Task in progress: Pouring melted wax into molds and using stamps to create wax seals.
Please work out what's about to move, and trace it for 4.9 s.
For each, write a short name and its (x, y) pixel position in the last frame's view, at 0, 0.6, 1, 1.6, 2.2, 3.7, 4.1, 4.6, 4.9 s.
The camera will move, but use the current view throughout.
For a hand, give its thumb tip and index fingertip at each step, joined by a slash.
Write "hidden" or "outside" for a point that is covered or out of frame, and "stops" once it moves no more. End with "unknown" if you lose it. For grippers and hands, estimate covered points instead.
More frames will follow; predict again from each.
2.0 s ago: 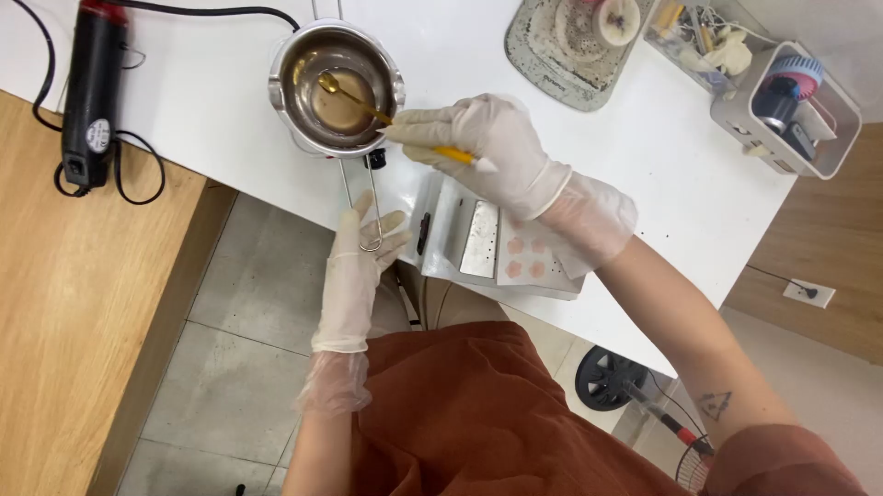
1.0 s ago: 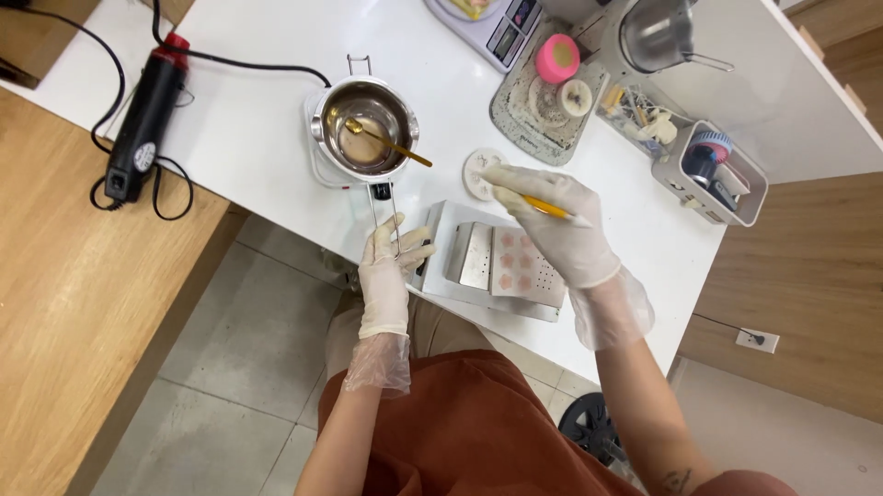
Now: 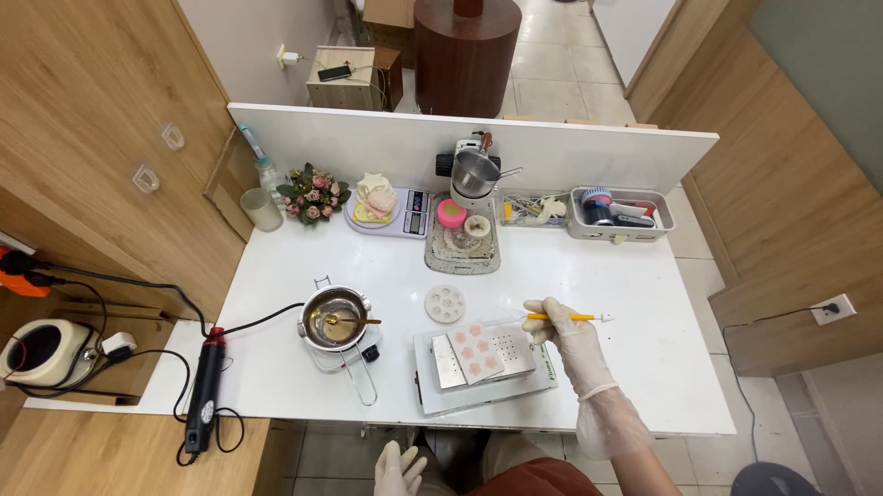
yellow sculpting tool with white tips: (560, 317) (581, 320) (563, 312) (539, 315) (491, 316) (602, 282) (519, 302) (477, 220) (474, 195)
rectangular mold with six pink flowers: (475, 351) (475, 351) (475, 351) (475, 351) (475, 351) (492, 334) (413, 314) (373, 289) (391, 301)
left hand: (387, 442)/(389, 450) (516, 456)/(438, 407) outside/(469, 449) (454, 404)/(443, 416) (449, 390)/(486, 397) (425, 329)/(476, 300) (343, 308)/(403, 279) (293, 262)/(376, 255) (326, 243)/(407, 253)
right hand: (553, 301)/(528, 309) (574, 305)/(548, 310) (557, 297)/(533, 303) (525, 304)/(508, 305) (470, 310)/(470, 323) (617, 271)/(568, 264) (495, 295)/(485, 285) (456, 213)/(443, 242) (453, 189)/(442, 234)

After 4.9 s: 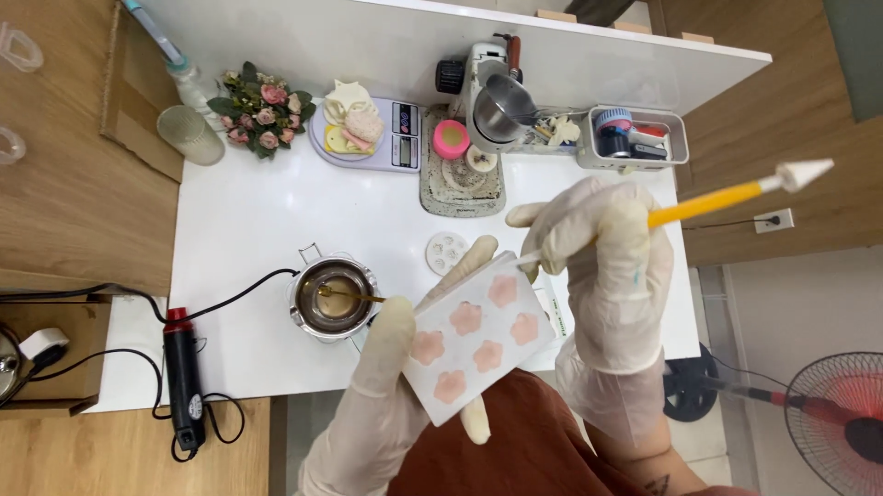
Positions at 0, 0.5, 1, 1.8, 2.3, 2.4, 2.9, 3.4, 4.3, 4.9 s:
yellow sculpting tool with white tips: (660, 216) (675, 176) (704, 182) (668, 182) (598, 196) (581, 201) (441, 256) (400, 336) (420, 308) (801, 313)
rectangular mold with six pink flowers: (475, 336) (488, 336) (528, 344) (530, 359) (488, 378) (471, 380) (314, 389) (284, 413) (266, 361) (484, 263)
left hand: (394, 293)/(485, 254) (424, 270)/(507, 264) (491, 281)/(552, 267) (493, 308)/(555, 282) (411, 356)/(507, 308) (386, 364)/(491, 312) (202, 428)/(291, 355) (184, 444)/(272, 383) (148, 405)/(232, 329) (356, 265)/(490, 197)
right hand: (631, 208)/(569, 255) (648, 177)/(592, 242) (678, 184)/(632, 240) (651, 187)/(615, 254) (594, 201)/(572, 266) (581, 205)/(560, 264) (409, 260)/(395, 266) (380, 336)/(367, 316) (385, 308)/(373, 287) (815, 238)/(731, 217)

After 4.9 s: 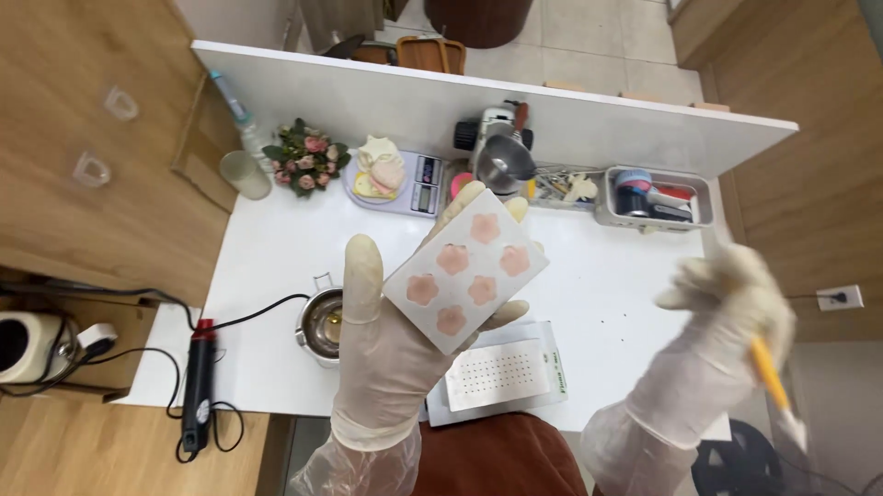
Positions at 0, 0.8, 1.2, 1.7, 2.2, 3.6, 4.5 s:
yellow sculpting tool with white tips: (759, 355) (615, 321) (444, 334) (390, 339) (401, 327) (397, 304) (400, 306)
rectangular mold with six pink flowers: (466, 271) (475, 295) (345, 314) (317, 293) (327, 297) (332, 287) (338, 290)
left hand: (338, 246)/(472, 211) (450, 316)/(458, 240) (305, 319)/(291, 282) (286, 288)/(272, 266) (291, 290)/(277, 272) (295, 282)/(282, 268) (301, 287)/(288, 269)
right hand: (769, 282)/(704, 257) (599, 301)/(568, 286) (427, 330)/(411, 314) (368, 335)/(361, 320) (381, 322)/(375, 308) (377, 302)/(368, 292) (374, 302)/(364, 293)

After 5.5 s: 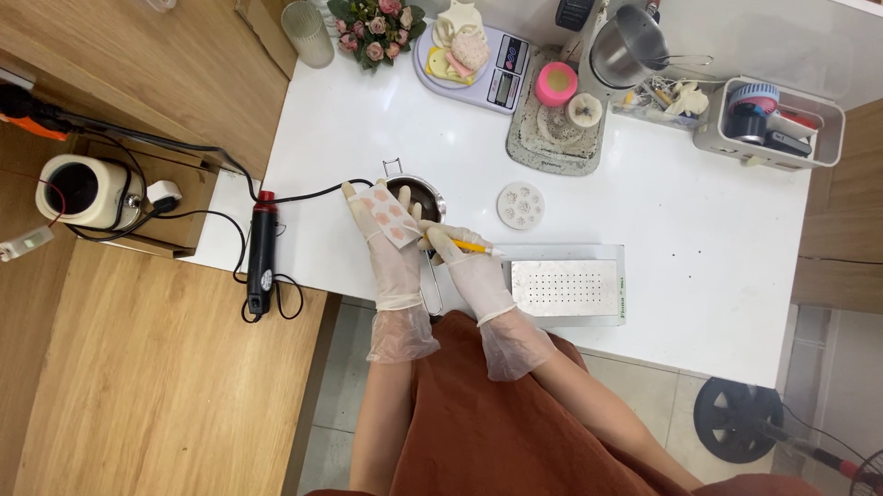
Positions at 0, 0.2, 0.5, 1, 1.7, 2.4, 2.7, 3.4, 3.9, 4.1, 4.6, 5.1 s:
yellow sculpting tool with white tips: (455, 242) (459, 237) (455, 241) (484, 232) (673, 285) (591, 223) (588, 228) (566, 231) (580, 202) (587, 189) (583, 191) (572, 204)
rectangular mold with six pink flowers: (389, 216) (390, 218) (390, 217) (383, 220) (440, 232) (430, 221) (431, 220) (425, 218) (418, 218) stops
left hand: (350, 208)/(344, 185) (350, 211)/(346, 187) (353, 210)/(347, 188) (333, 216)/(350, 183) (336, 217)/(397, 113) (337, 199)/(400, 113) (340, 195)/(402, 112) (340, 195)/(396, 119) (336, 193)/(393, 123) (338, 190)/(402, 124) stops
right hand: (434, 232)/(422, 225) (438, 230)/(430, 220) (430, 234)/(422, 223) (461, 223)/(453, 211) (686, 266)/(626, 254) (552, 202)/(516, 230) (537, 212)/(507, 240) (510, 228)/(496, 259) (532, 199)/(514, 232) (549, 176)/(524, 216) (548, 176)/(525, 220) (533, 193)/(520, 234)

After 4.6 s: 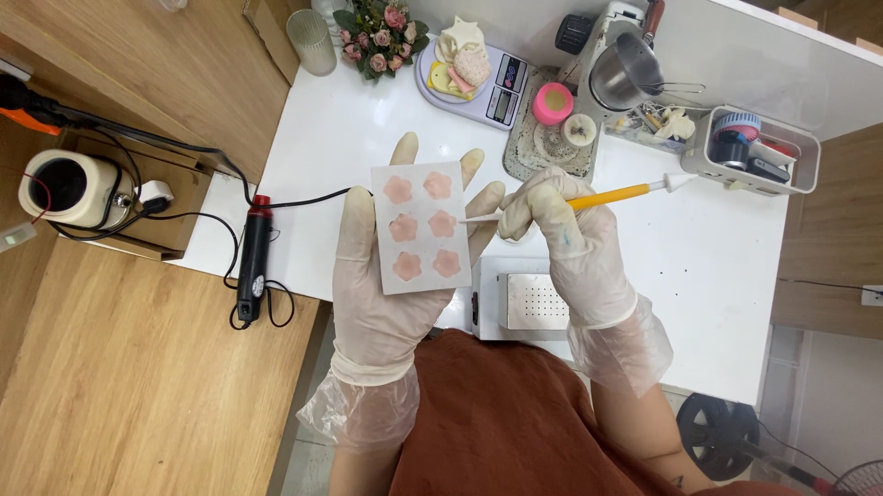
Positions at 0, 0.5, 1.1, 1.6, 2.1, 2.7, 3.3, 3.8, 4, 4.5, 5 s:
yellow sculpting tool with white tips: (574, 203) (564, 215) (524, 211) (484, 201) (479, 211) (474, 220) (462, 241) (454, 260) (454, 271) (453, 277) (522, 266)
rectangular mold with six pink flowers: (421, 226) (415, 224) (403, 210) (394, 206) (393, 211) (391, 212) (382, 211) (349, 229) (347, 238) (344, 237) (363, 242)
left hand: (344, 193)/(409, 136) (343, 191)/(406, 138) (348, 181)/(394, 138) (354, 182)/(390, 152) (357, 191)/(389, 163) (354, 198)/(379, 170) (346, 202)/(354, 175) (310, 222)/(317, 192) (305, 234)/(314, 202) (298, 231)/(309, 200) (323, 222)/(359, 198)
right hand: (542, 187)/(519, 228) (527, 203)/(513, 242) (495, 204)/(482, 238) (461, 198)/(450, 224) (460, 208)/(449, 233) (455, 215)/(442, 242) (440, 234)/(425, 239) (439, 252)/(435, 238) (435, 265)/(432, 247) (433, 271)/(430, 251) (503, 251)/(487, 243)

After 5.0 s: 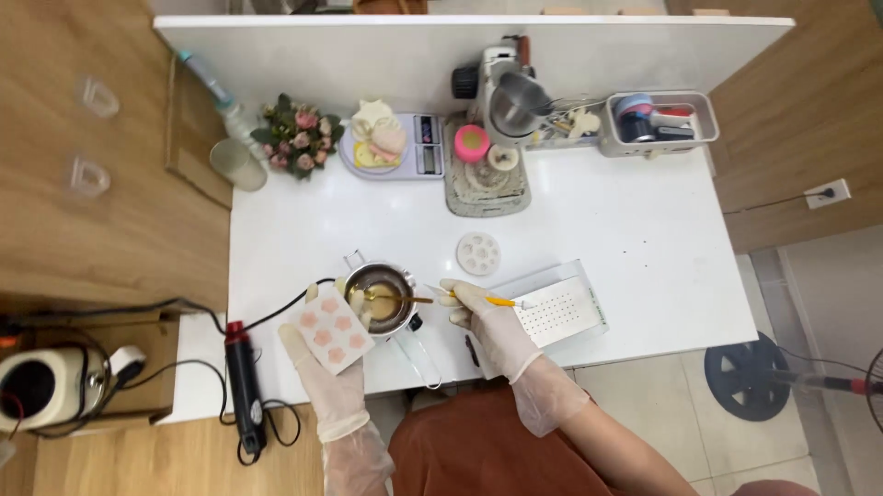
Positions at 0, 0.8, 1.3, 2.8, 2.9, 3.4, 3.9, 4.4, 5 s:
yellow sculpting tool with white tips: (483, 298) (723, 247) (776, 209) (757, 197) (755, 197) (741, 197) (726, 220) (724, 215) (671, 203)
rectangular mold with six pink flowers: (331, 329) (492, 243) (465, 191) (475, 184) (476, 188) stops
small round cream candle: (504, 157) (504, 157) (504, 157) (504, 157) (504, 157) (504, 157) (489, 179) (494, 158) (543, 129)
left hand: (282, 329)/(311, 292) (456, 223)/(474, 227) (441, 179)/(452, 185) (474, 215)/(451, 162) (475, 216)/(451, 161) (495, 219)/(455, 164) (508, 187)/(483, 198) (509, 169)/(492, 174) (589, 207)/(567, 205)
right hand: (460, 291)/(445, 287) (734, 248)/(723, 237) (791, 212)/(781, 209) (773, 199)/(765, 200) (771, 196)/(762, 195) (756, 196)/(746, 196) (740, 222)/(731, 218) (734, 212)/(723, 209) (684, 195)/(665, 192)

